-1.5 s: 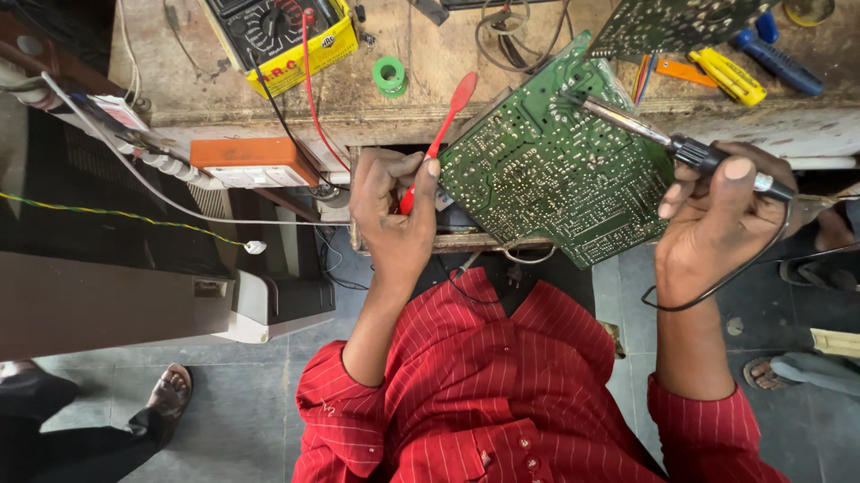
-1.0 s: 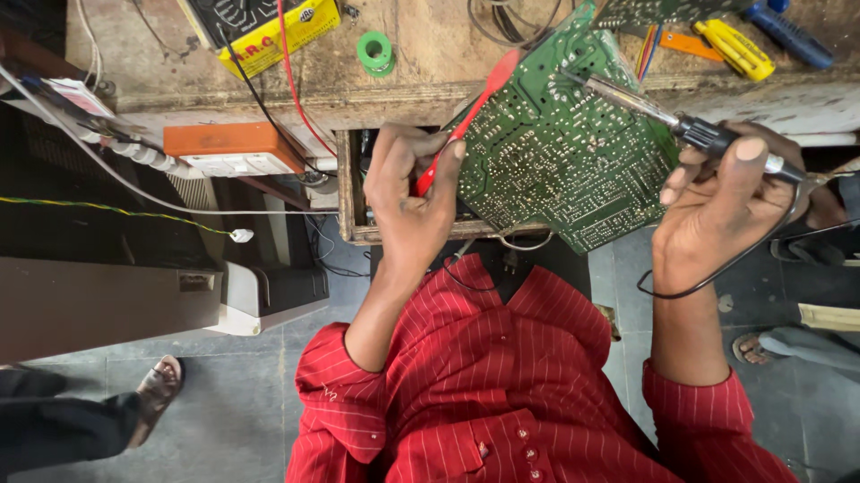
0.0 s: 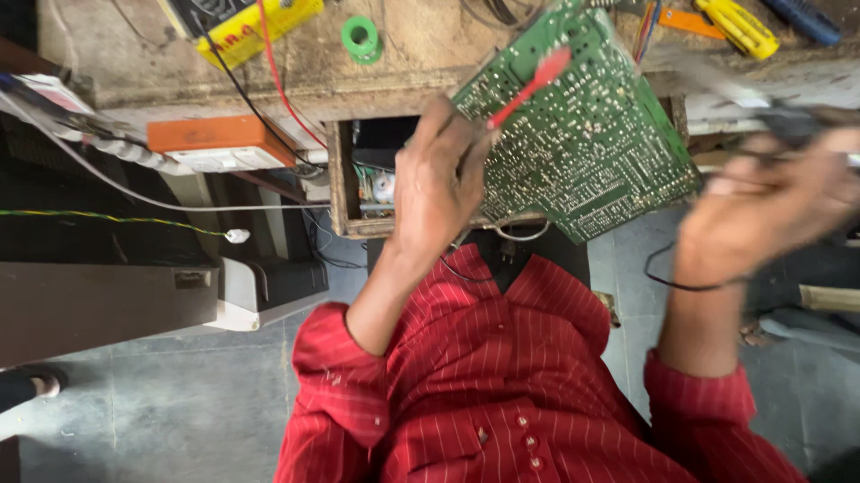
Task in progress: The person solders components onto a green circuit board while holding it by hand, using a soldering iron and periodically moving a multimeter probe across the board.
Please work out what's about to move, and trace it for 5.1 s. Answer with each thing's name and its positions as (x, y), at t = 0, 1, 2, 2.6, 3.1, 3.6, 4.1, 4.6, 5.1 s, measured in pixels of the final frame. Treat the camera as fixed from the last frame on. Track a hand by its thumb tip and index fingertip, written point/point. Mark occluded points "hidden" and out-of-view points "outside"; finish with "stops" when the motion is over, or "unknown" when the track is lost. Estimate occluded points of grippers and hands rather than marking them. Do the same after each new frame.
red toothbrush: (501, 115) (436, 94) (483, 100) (475, 119) (465, 131) (474, 135) (501, 107) (499, 132) (467, 128)
black-handled soldering iron: (769, 110) (654, 152) (698, 103) (695, 129) (693, 148) (681, 153) (672, 158) (751, 158) (701, 123)
left hand: (494, 131)/(484, 131) (428, 117)/(409, 127) (465, 128)/(469, 115) (476, 142)/(458, 141) (453, 153)/(438, 149) (470, 149)/(455, 150) (493, 124)/(477, 124) (493, 147)/(481, 150) (460, 147)/(450, 154)
right hand: (829, 145)/(806, 148) (677, 193)/(704, 162) (656, 198)/(685, 171) unknown

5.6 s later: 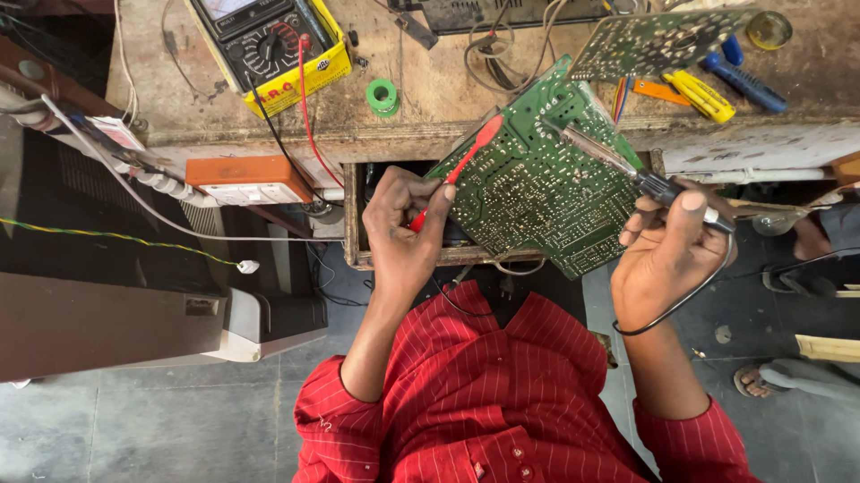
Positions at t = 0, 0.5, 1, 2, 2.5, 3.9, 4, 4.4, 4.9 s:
red toothbrush: (454, 174) (451, 175) (456, 174) (487, 145) (490, 139) (447, 154) (453, 152) (492, 148) (504, 141)
black-handled soldering iron: (645, 181) (641, 182) (643, 186) (638, 188) (637, 187) (625, 216) (621, 217) (618, 222) (611, 220)
left hand: (448, 189)/(438, 192) (446, 189)/(434, 191) (452, 188)/(440, 189) (476, 156)/(464, 161) (480, 151)/(467, 155) (436, 169)/(426, 176) (442, 168)/(432, 175) (477, 162)/(461, 166) (491, 153)/(477, 158)
right hand: (698, 196)/(669, 194) (692, 200)/(666, 197) (692, 206)/(671, 200) (693, 207)/(669, 206) (690, 205)/(655, 206) (651, 249)/(658, 229) (642, 253)/(652, 230) (630, 257)/(652, 231) (613, 251)/(644, 231)

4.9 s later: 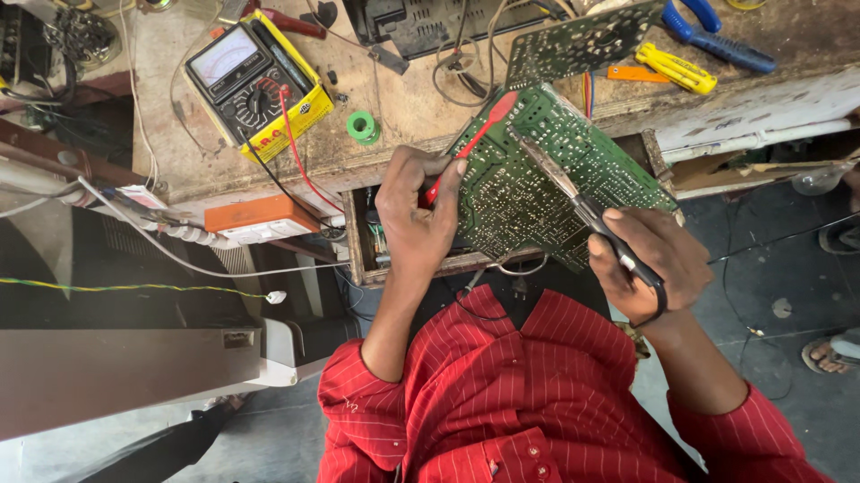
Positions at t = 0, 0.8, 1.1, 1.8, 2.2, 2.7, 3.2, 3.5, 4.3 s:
red toothbrush: (468, 149) (449, 178) (437, 179) (436, 182) (439, 180) (439, 179) (452, 174) (461, 164) (467, 166)
black-handled soldering iron: (583, 205) (636, 203) (602, 202) (588, 203) (585, 207) (565, 219) (560, 230) (558, 231) (581, 241)
left hand: (458, 163)/(446, 169) (444, 192)/(433, 200) (427, 193)/(418, 203) (428, 193)/(419, 202) (430, 194)/(421, 202) (431, 191)/(420, 199) (442, 186)/(432, 189) (452, 176)/(440, 179) (466, 178)/(455, 179)
right hand: (591, 234)/(616, 211) (657, 228)/(672, 204) (613, 226)/(634, 198) (599, 227)/(621, 199) (594, 235)/(618, 208) (566, 255)/(587, 232) (563, 255)/(575, 241) (564, 255)/(574, 240) (588, 268)/(604, 250)

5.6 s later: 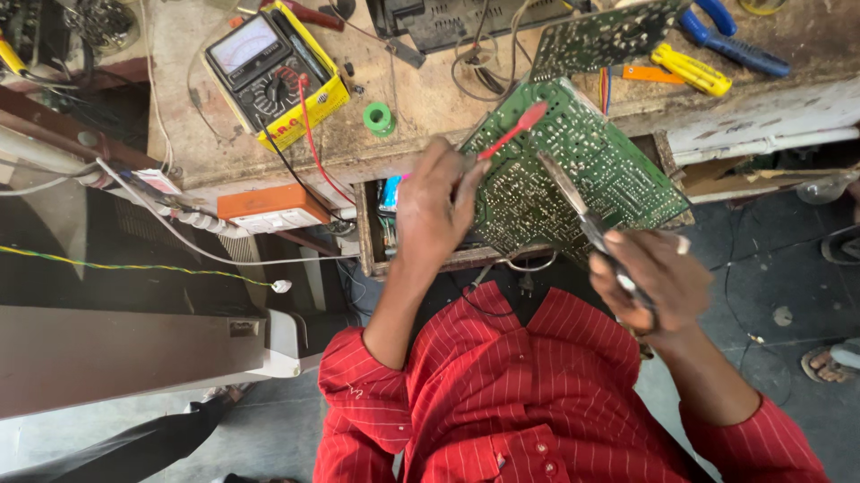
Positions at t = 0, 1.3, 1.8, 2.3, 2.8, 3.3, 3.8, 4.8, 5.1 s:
red toothbrush: (490, 150) (488, 152) (467, 193) (461, 191) (471, 175) (481, 183) (453, 192) (476, 175) (455, 184)
black-handled soldering iron: (591, 228) (606, 207) (669, 200) (613, 196) (612, 194) (685, 197) (620, 204) (640, 213) (643, 214)
left hand: (482, 169)/(470, 169) (476, 168)/(463, 171) (459, 205)/(447, 208) (453, 203)/(439, 208) (466, 186)/(452, 191) (477, 192)/(469, 193) (447, 203)/(438, 213) (469, 185)/(463, 187) (446, 196)/(436, 202)
right hand: (599, 253)/(619, 235) (615, 234)/(632, 212) (679, 236)/(705, 205) (625, 221)/(649, 194) (623, 217)/(644, 191) (704, 236)/(727, 211) (633, 228)/(657, 199) (657, 247)/(682, 213) (649, 241)/(676, 209)

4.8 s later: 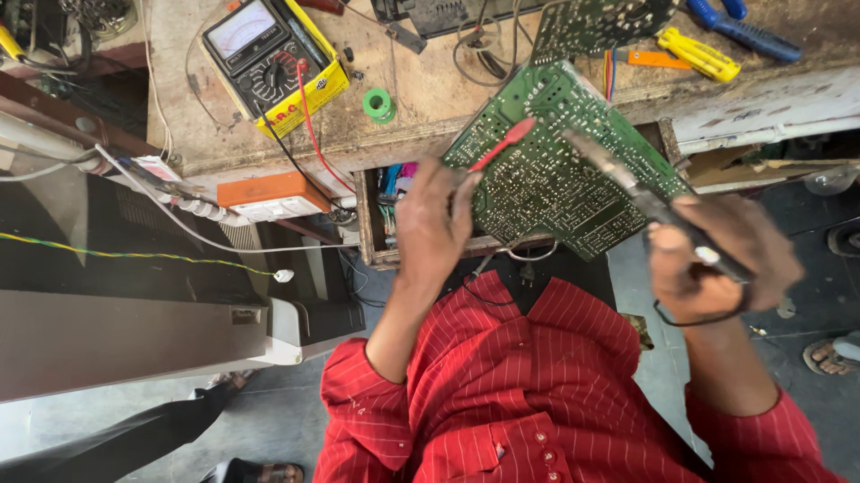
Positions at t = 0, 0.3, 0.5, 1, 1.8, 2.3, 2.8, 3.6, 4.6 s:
red toothbrush: (481, 164) (460, 173) (453, 177) (456, 179) (458, 182) (457, 182) (459, 183) (500, 155) (508, 145)
black-handled soldering iron: (648, 201) (651, 202) (631, 193) (620, 199) (629, 198) (620, 207) (608, 209) (633, 207) (664, 160)
left hand: (474, 174)/(468, 175) (451, 185)/(440, 191) (443, 190)/(433, 196) (445, 194)/(432, 202) (449, 196)/(437, 202) (450, 198)/(437, 203) (450, 197)/(437, 203) (488, 170)/(476, 177) (495, 165)/(484, 172)
right hand: (665, 235)/(691, 201) (656, 229)/(686, 196) (643, 221)/(669, 191) (624, 222)/(650, 195) (634, 224)/(660, 200) (624, 233)/(647, 211) (613, 235)/(636, 219) (635, 238)/(664, 211) (720, 165)/(691, 178)

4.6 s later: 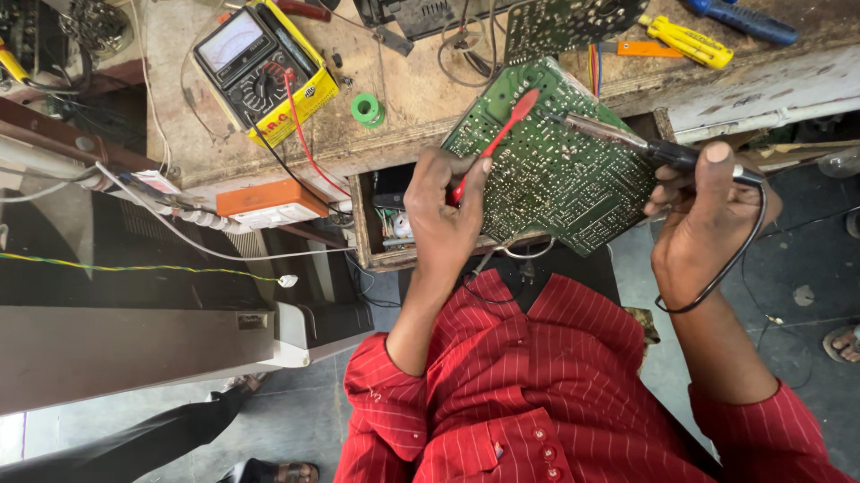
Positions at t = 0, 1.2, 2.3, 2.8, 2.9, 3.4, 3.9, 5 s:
red toothbrush: (492, 146) (396, 176) (458, 25) (407, 43) (397, 46) (389, 72) (389, 72) hidden
black-handled soldering iron: (662, 152) (809, 113) hidden hidden hidden hidden hidden hidden
large green circuit board: (554, 158) (554, 158) (554, 158) (554, 158) (554, 158) (542, 160) (536, 164) (524, 156)
left hand: (486, 166)/(474, 173) (389, 190)/(383, 198) (421, 80)/(430, 51) (416, 96)/(416, 73) (423, 101)/(422, 85) (449, 128)/(449, 127) (488, 80)/(486, 44) (488, 73)/(508, 66)
right hand: (720, 155)/(692, 170) outside/(845, 137) unknown

